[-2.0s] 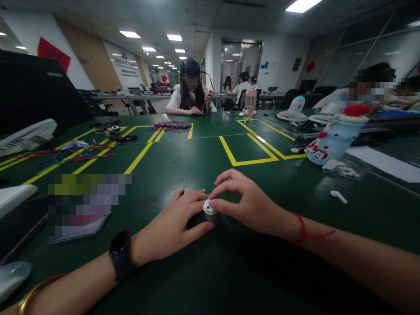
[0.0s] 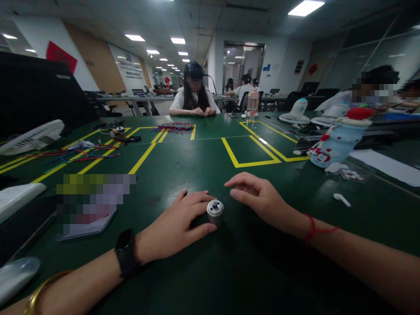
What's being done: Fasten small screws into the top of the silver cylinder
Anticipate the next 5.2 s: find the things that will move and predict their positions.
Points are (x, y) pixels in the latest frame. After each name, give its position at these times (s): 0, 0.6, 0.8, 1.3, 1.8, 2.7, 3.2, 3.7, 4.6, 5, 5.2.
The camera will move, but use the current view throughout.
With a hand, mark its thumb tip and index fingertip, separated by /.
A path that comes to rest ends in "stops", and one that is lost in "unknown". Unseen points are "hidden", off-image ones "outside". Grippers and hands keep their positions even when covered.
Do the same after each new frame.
small dark metal screw: (216, 207) (216, 207) (214, 204) (231, 215) (231, 216) (213, 205) (215, 206) (215, 206) (215, 206) (215, 206) (231, 218)
right hand: (232, 192)/(227, 188) (226, 199)/(221, 195) (219, 206)/(216, 204) (235, 219)/(233, 217) (239, 214)/(233, 210) (216, 208)/(212, 204) (246, 171)/(244, 181) (225, 198)/(222, 194) (236, 203)/(233, 200) (239, 194)/(237, 193) (237, 224)/(232, 218)

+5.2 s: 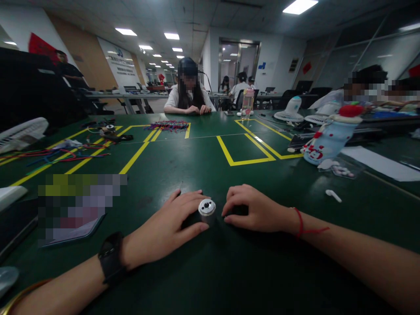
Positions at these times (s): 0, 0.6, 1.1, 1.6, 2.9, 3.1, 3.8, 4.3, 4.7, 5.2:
small dark metal screw: (224, 218) (207, 206) (207, 203) (206, 205) (207, 204) (208, 205) (226, 213) (227, 213) (219, 198) (205, 202)
right hand: (230, 223)/(225, 218) (211, 210)/(203, 206) (213, 204)/(204, 201) (214, 206)/(204, 211) (211, 205)/(207, 198) (215, 190)/(213, 188) (232, 218)/(225, 214) (233, 191)/(232, 191) (221, 201)/(218, 199) (208, 204)/(207, 204)

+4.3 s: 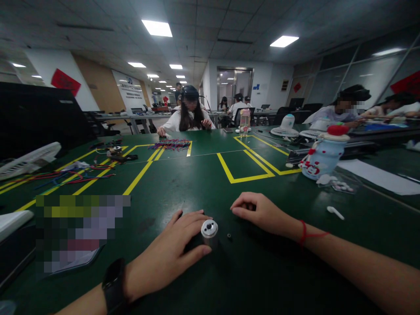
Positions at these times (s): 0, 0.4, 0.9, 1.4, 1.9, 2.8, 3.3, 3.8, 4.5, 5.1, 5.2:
small dark metal screw: (229, 235) (220, 219) (207, 224) (209, 226) (210, 227) (207, 225) (226, 238) (230, 236) (228, 231) (210, 227) (211, 226)
right hand: (233, 212)/(233, 211) (222, 223)/(219, 221) (210, 227)/(209, 226) (209, 231)/(206, 230) (235, 194)/(232, 198) (208, 230)/(204, 226) (230, 244)/(227, 240) (233, 223)/(230, 219) (230, 233)/(228, 231) (215, 230)/(207, 224) (224, 211)/(216, 202)

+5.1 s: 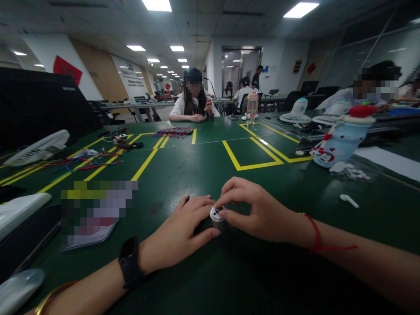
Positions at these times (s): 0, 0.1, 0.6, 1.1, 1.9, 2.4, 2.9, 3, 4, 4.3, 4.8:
small dark metal screw: (218, 211) (218, 210) (218, 210) (231, 205) (240, 225) (224, 204) (219, 211) (219, 211) (224, 195) (236, 224) (239, 225)
left hand: (217, 231)/(226, 209) (217, 233)/(226, 211) (216, 231)/(225, 209) (216, 232)/(225, 210) (214, 232)/(224, 207) (216, 232)/(226, 208) (215, 232)/(225, 209) (215, 232)/(224, 210) (214, 231)/(224, 209) (213, 240)/(215, 213) (200, 228)/(197, 229)
right hand: (224, 214)/(216, 207) (234, 195)/(224, 186) (246, 179)/(243, 183) (234, 210)/(232, 206) (250, 178)/(250, 182) (228, 210)/(225, 205) (250, 173)/(248, 182) (254, 171)/(251, 179) (228, 199)/(225, 197) (242, 230)/(236, 224) (243, 230)/(237, 218)

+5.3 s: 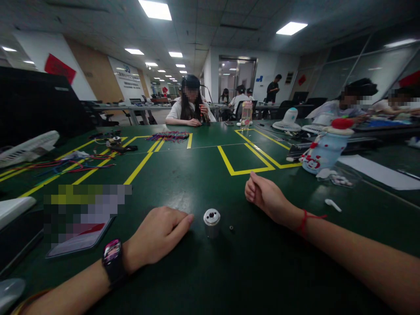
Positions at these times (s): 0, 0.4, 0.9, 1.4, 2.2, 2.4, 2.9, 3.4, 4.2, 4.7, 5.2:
small dark metal screw: (232, 228) (226, 210) (210, 214) (213, 215) (221, 195) (231, 222) (232, 226) (231, 227) (213, 215) (213, 215) (226, 212)
left hand: (194, 217)/(175, 238) (194, 218)/(180, 238) (195, 223)/(181, 239) (195, 225)/(181, 241) (197, 225)/(182, 241) (197, 226)/(182, 242) (197, 227)/(183, 243) (197, 228)/(183, 242) (196, 224)/(182, 240) stops
right hand: (251, 172)/(252, 192) (226, 217)/(228, 212) (214, 218)/(209, 214) (246, 175)/(252, 187) (224, 200)/(223, 199) (234, 226)/(233, 222) (241, 192)/(236, 194) (234, 231)/(231, 225) (238, 181)/(238, 193) (225, 203)/(223, 202) (228, 215)/(226, 211)

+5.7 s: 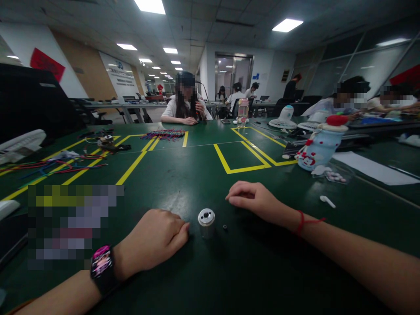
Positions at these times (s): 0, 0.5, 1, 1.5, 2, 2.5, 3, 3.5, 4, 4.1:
small dark metal screw: (225, 227) (225, 227) (206, 213) (207, 213) (206, 215) (207, 215) (207, 215) (224, 213) (229, 226) (229, 226)
right hand: (230, 202)/(228, 202) (229, 234)/(226, 226) (208, 217)/(205, 211) (230, 184)/(228, 190) (220, 225)/(204, 218) (242, 176)/(240, 187) (218, 210)/(216, 203) (226, 218)/(224, 214) (236, 191)/(237, 195) (238, 186)/(238, 190)

